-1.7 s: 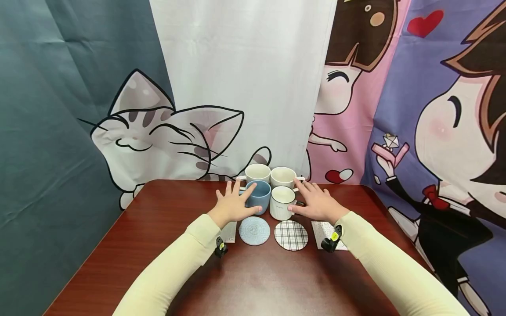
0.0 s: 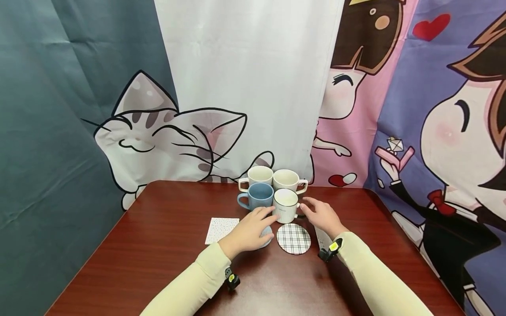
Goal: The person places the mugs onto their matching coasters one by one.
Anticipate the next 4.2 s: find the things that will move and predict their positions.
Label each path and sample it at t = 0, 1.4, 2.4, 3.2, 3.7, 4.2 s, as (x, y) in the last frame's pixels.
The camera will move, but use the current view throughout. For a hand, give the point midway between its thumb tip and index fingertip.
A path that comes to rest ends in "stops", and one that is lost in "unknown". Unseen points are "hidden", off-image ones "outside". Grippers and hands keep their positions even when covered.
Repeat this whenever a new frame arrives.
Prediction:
white striped mug with black handle: (285, 205) (285, 205) (285, 205) (288, 205) (292, 206) (295, 213)
left hand: (276, 227) (281, 254) unknown
right hand: (302, 203) (298, 211) (289, 215) (288, 214) (293, 214) (294, 223)

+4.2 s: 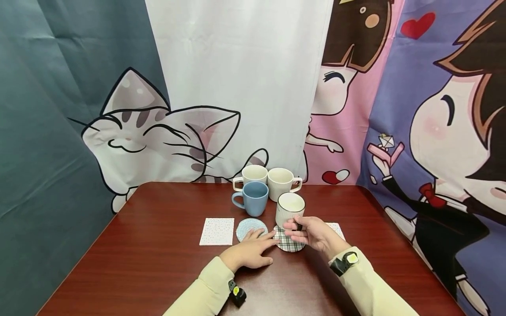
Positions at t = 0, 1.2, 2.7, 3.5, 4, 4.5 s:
white striped mug with black handle: (290, 211) (292, 221) stops
left hand: (276, 253) (276, 253) (277, 248) (280, 235) stops
right hand: (290, 220) (292, 233) (309, 231) (301, 235) stops

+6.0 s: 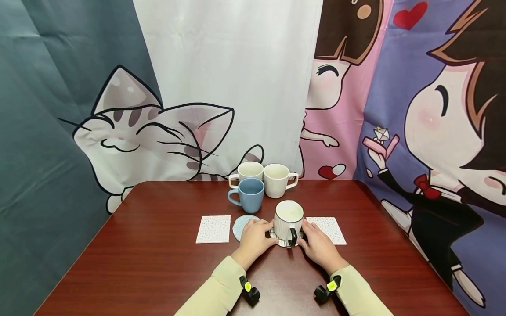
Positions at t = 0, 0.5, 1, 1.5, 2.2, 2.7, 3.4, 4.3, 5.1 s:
left hand: (276, 232) (277, 232) (270, 226) (257, 219) (258, 215) (261, 219) stops
right hand: (299, 232) (299, 233) (304, 226) (308, 223) (313, 205) (308, 185) (299, 175) (295, 179) (294, 189)

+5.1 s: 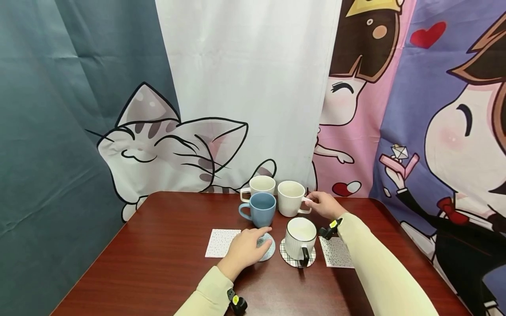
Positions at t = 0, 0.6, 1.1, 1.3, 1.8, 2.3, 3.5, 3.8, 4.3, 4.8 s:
large plain cream mug: (290, 198) (301, 199) (304, 200) (305, 200) (305, 200) (313, 198) (337, 198) (342, 201) (345, 207) (345, 211)
left hand: (271, 235) (271, 237) (271, 237) (270, 237) (271, 238) (271, 236) (325, 254) (339, 269) (344, 281) (344, 285)
right hand: (307, 204) (312, 211) (307, 211) (307, 209) (308, 208) (315, 206) (340, 206) (345, 208) (349, 214) (350, 220)

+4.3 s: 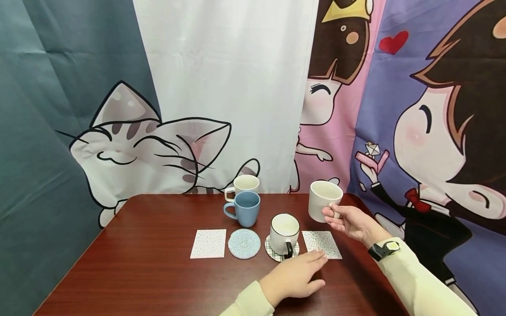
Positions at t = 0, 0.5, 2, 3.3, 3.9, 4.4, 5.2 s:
large plain cream mug: (325, 201) (326, 205) (326, 226) (326, 228) stops
left hand: (326, 271) (326, 275) (324, 277) (320, 250) (319, 250) (321, 253) (321, 255)
right hand: (329, 208) (330, 214) (329, 238) (332, 245) stops

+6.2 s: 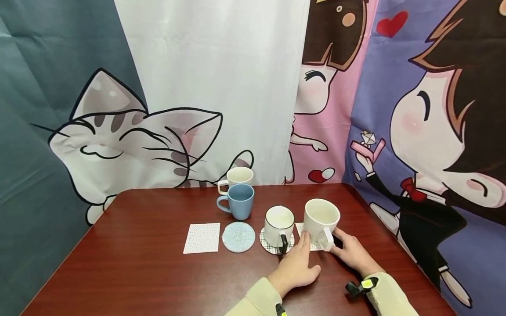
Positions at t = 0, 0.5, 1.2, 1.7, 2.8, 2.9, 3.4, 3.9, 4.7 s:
right hand: (326, 238) (326, 238) (327, 236) (328, 234) (328, 235) (328, 235) (328, 236) (327, 237) (343, 207)

